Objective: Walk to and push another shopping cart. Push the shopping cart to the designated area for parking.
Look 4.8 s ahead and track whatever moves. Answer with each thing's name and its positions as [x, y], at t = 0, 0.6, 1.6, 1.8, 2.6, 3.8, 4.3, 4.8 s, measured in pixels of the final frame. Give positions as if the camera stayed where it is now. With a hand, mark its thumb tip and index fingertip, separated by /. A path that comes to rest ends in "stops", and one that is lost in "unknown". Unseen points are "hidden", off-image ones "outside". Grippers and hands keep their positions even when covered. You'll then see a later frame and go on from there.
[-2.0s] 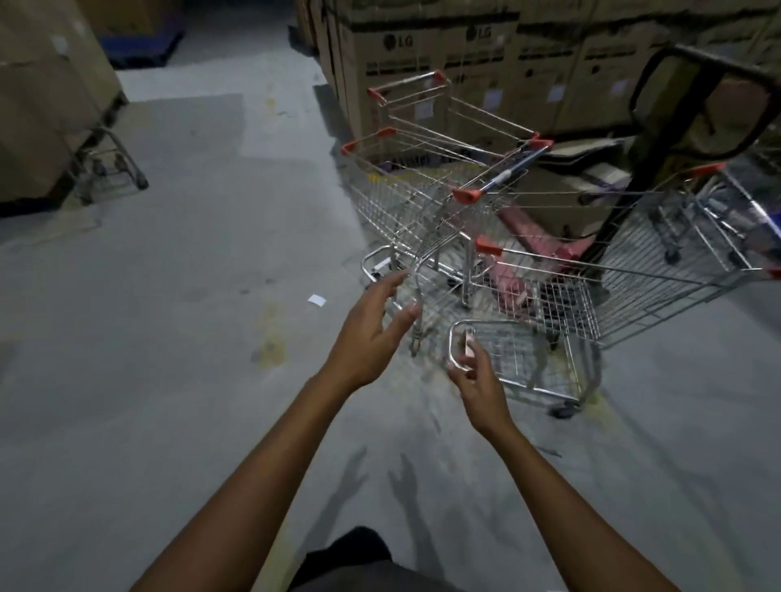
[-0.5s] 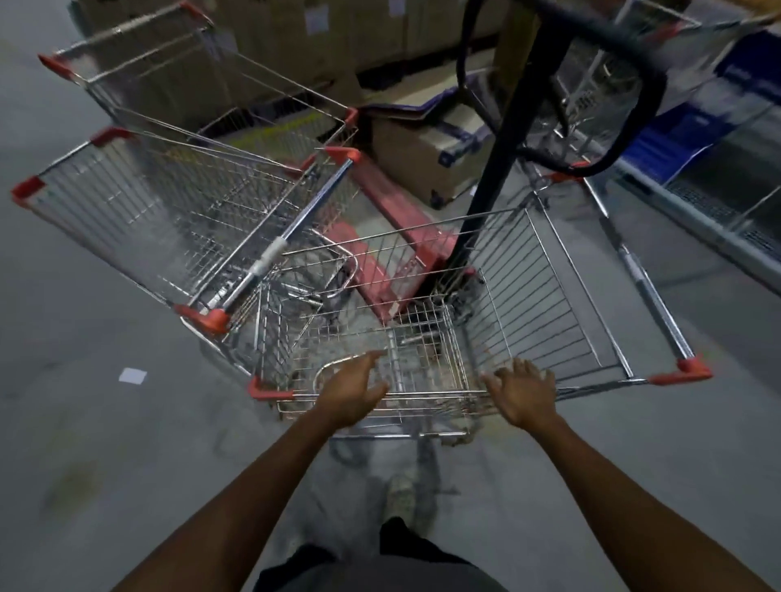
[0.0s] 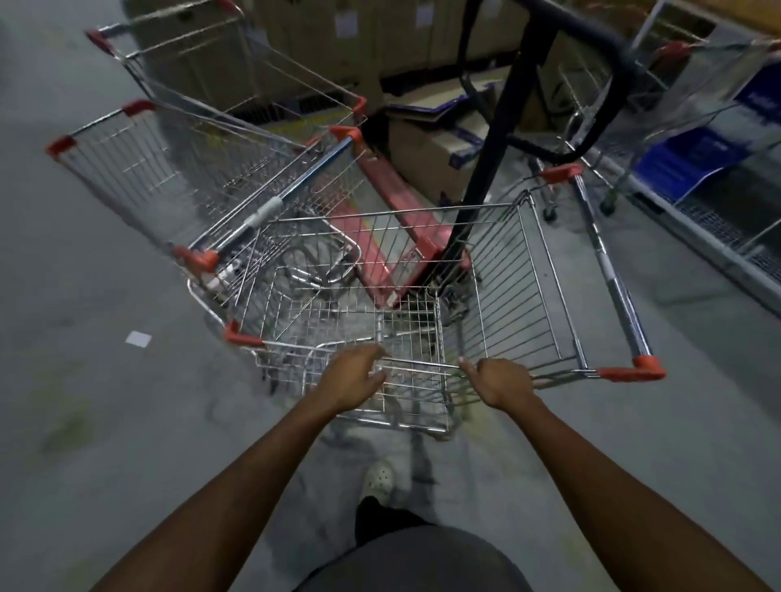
wire shopping cart with orange corners: [403, 305] [417, 407] outside outside outside outside outside hidden
left hand: [387, 369]/[384, 352] [428, 480]/[417, 448] outside outside outside outside unknown
right hand: [460, 360]/[484, 381] [468, 481]/[458, 470] outside outside outside outside unknown

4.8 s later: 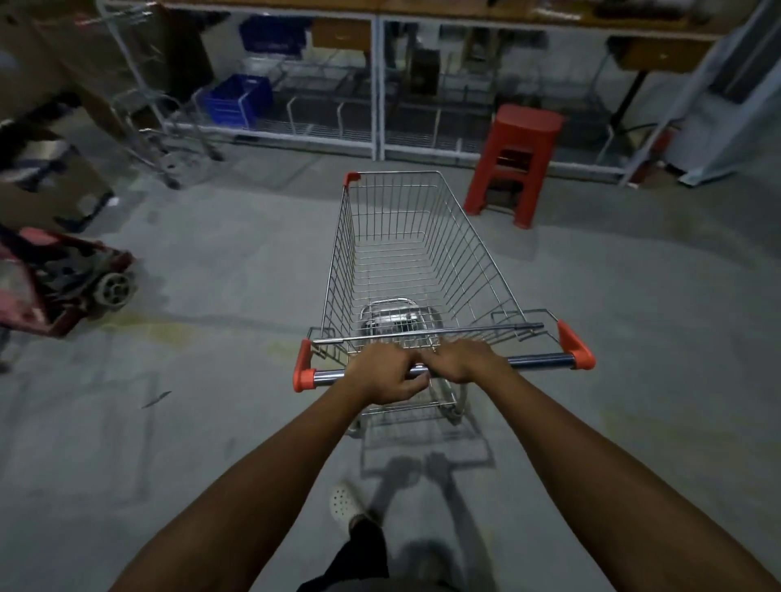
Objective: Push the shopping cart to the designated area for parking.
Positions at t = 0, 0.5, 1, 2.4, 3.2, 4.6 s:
wire shopping cart with orange corners: [406, 271] [563, 361] [731, 581] hidden hidden hidden
left hand: [427, 372]/[416, 368] [541, 471]/[505, 466] outside/[552, 591] unknown
right hand: [415, 352]/[437, 373] [535, 452]/[550, 480] outside unknown

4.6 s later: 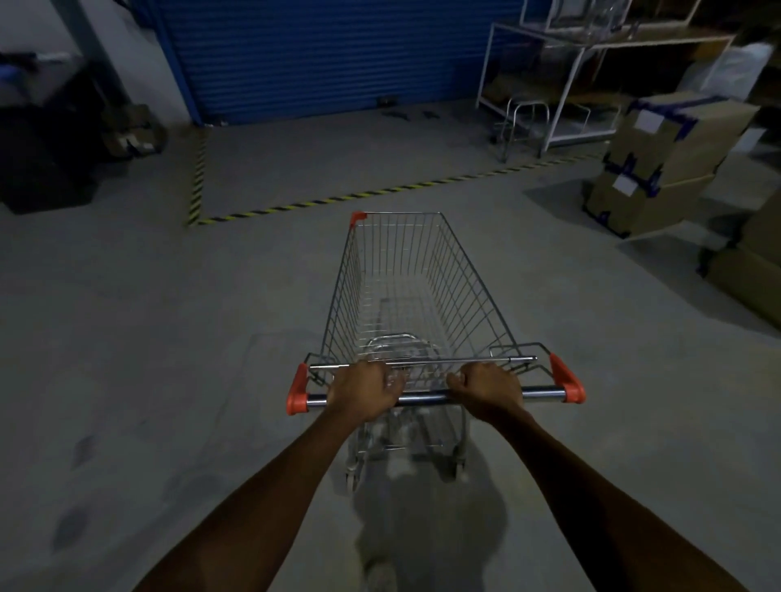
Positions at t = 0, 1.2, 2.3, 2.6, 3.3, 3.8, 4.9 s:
wire shopping cart with orange corners: [405, 308] [464, 122] [525, 68] [530, 60] [516, 42] [516, 31] [507, 25]
left hand: [404, 374]/[379, 390] [456, 164]/[448, 171] [512, 100]/[506, 105] [523, 88]/[515, 96] [512, 65]/[507, 72] [508, 57]/[505, 60] [500, 46]/[494, 52]
right hand: [450, 372]/[467, 390] [484, 165]/[493, 176] [532, 99]/[538, 108] [539, 89]/[544, 97] [526, 68]/[530, 74] [523, 50]/[524, 62] [511, 46]/[514, 53]

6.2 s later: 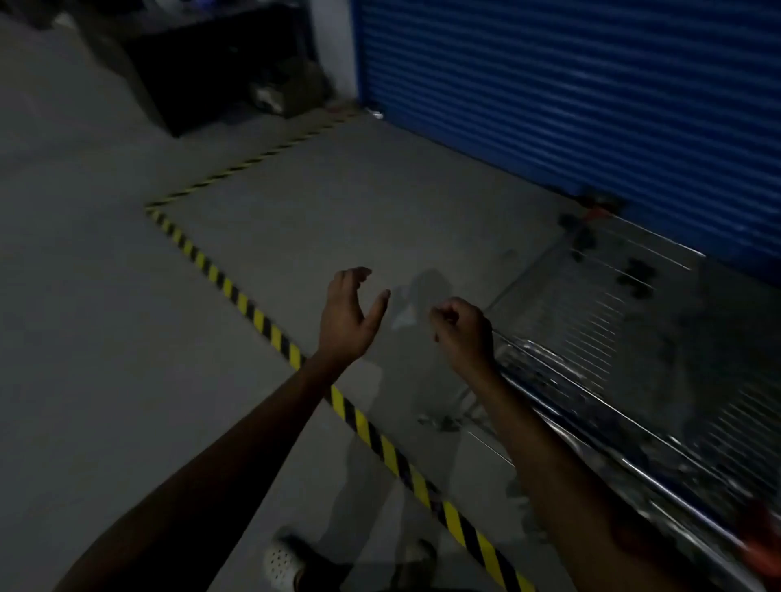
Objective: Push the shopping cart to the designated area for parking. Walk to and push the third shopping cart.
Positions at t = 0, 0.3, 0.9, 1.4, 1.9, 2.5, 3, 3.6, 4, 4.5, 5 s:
left hand: [383, 291]/[370, 276] [177, 308]/[165, 300] outside outside outside unknown
right hand: [430, 312]/[434, 324] [255, 318]/[264, 325] outside outside unknown

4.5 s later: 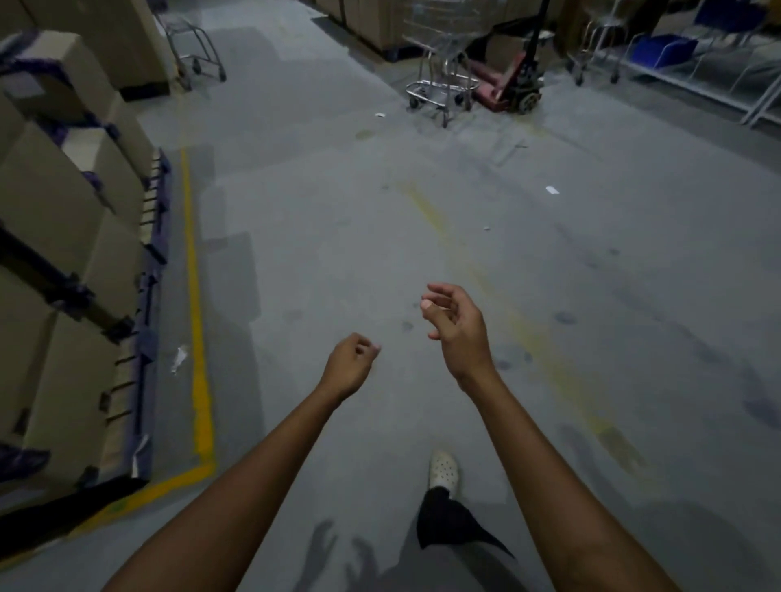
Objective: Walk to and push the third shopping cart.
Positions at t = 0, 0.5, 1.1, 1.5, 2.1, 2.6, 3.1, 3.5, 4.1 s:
left hand: [378, 346]/[373, 354] [404, 94]/[398, 91] [367, 122]/[365, 137] [361, 63]/[361, 73] outside [304, 32]/[303, 41] outside outside outside
right hand: [423, 303]/[426, 291] [427, 194]/[429, 195] [376, 22]/[371, 27] [371, 27]/[370, 37] [343, 38]/[344, 42] outside outside outside outside

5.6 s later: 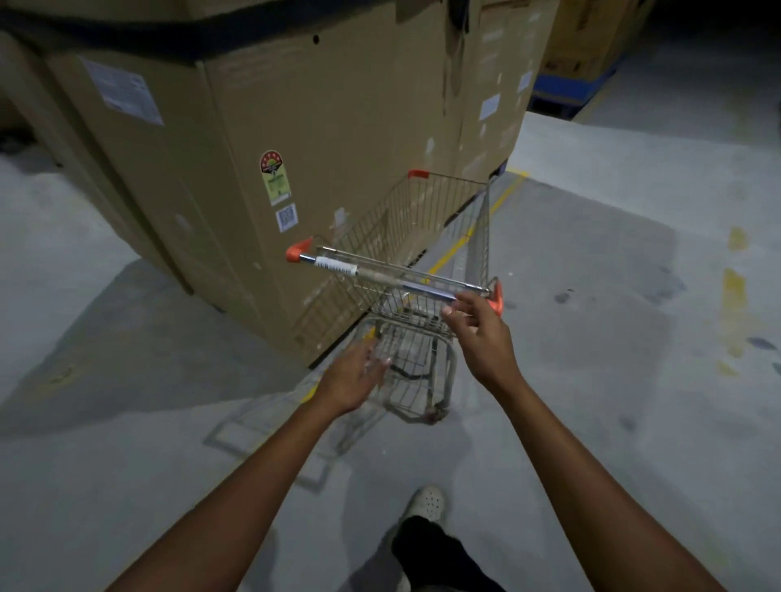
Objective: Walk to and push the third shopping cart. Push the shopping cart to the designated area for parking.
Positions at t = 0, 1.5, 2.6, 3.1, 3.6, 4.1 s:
wire shopping cart with orange corners: [412, 262] [520, 260] [726, 291] outside outside outside
left hand: [390, 358]/[377, 344] [475, 240]/[457, 248] [678, 225]/[639, 237] [757, 256]/[717, 263] outside outside
right hand: [440, 312]/[450, 300] [517, 268]/[536, 274] [710, 273]/[729, 287] outside outside outside

